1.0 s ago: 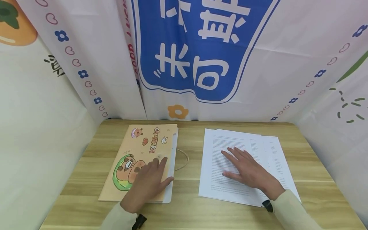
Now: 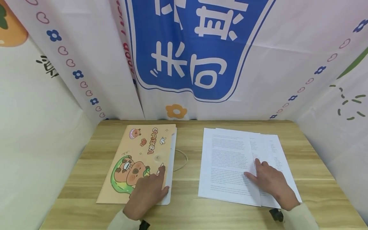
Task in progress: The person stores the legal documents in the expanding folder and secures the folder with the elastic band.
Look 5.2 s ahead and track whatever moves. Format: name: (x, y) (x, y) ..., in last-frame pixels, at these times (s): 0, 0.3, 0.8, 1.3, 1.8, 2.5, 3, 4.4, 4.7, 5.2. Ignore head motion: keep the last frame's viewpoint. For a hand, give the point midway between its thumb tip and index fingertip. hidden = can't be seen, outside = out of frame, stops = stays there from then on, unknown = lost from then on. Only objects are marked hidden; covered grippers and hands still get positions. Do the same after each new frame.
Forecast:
sheaf of printed white documents: (230, 165) (230, 165) (229, 166) (230, 167) (228, 168) (228, 167) (227, 168) (205, 162) (204, 160) (204, 159)
left hand: (161, 176) (159, 175) (157, 173) (157, 172) (156, 171) (155, 171) (155, 170) (138, 162) (134, 161) (132, 159)
right hand: (245, 167) (245, 171) (246, 170) (246, 170) (244, 170) (245, 169) (244, 169) (224, 157) (223, 156) (222, 153)

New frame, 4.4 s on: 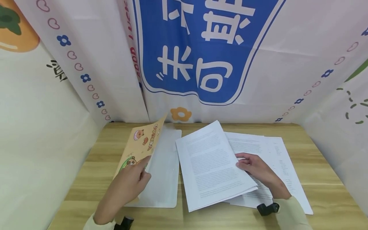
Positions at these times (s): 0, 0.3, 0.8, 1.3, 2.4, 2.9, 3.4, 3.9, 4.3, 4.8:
sheaf of printed white documents: (211, 165) (210, 163) (209, 162) (208, 156) (209, 163) (207, 164) (203, 165) (196, 161) (192, 158) (188, 160)
right hand: (229, 159) (229, 159) (228, 156) (227, 150) (226, 148) (223, 149) (219, 152) (213, 153) (210, 154) (204, 160)

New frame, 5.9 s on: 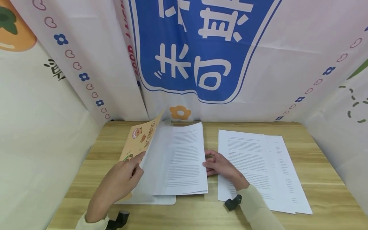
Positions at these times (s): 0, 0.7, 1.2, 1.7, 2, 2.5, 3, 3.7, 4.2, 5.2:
sheaf of printed white documents: (181, 160) (168, 162) (163, 163) (160, 164) (158, 163) (156, 163) stops
right hand: (198, 160) (184, 161) (176, 162) (175, 163) (173, 163) (171, 160) (170, 160) (171, 161) (190, 160) (256, 162)

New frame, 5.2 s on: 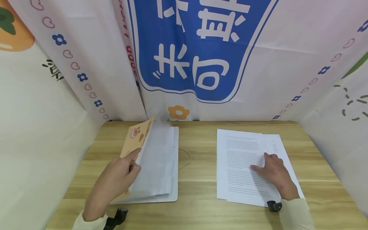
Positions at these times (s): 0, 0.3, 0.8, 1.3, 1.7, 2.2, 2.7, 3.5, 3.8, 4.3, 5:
right hand: (254, 160) (257, 163) (258, 166) (259, 165) (259, 164) (258, 162) (258, 164) (258, 163) (259, 163) (260, 163) (262, 162)

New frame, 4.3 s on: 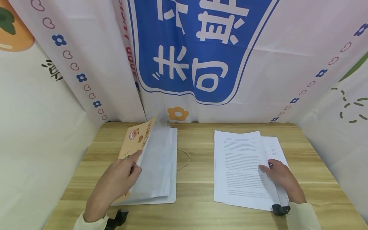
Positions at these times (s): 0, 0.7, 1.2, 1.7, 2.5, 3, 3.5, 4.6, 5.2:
sheaf of printed white documents: (243, 168) (240, 165) (236, 162) (222, 163) (210, 168) (205, 170) (197, 168) (186, 156) (181, 155)
right hand: (258, 164) (261, 164) (255, 163) (240, 161) (226, 158) (221, 158) (213, 156) (203, 150) (198, 151)

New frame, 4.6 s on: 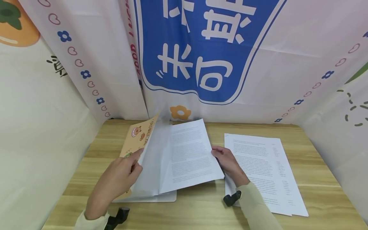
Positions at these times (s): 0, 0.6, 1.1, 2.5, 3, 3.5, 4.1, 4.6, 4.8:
sheaf of printed white documents: (187, 155) (183, 154) (175, 157) (162, 159) (158, 159) (156, 159) (154, 159) stops
right hand: (205, 149) (200, 150) (194, 153) (177, 157) (173, 156) (170, 158) (168, 158) stops

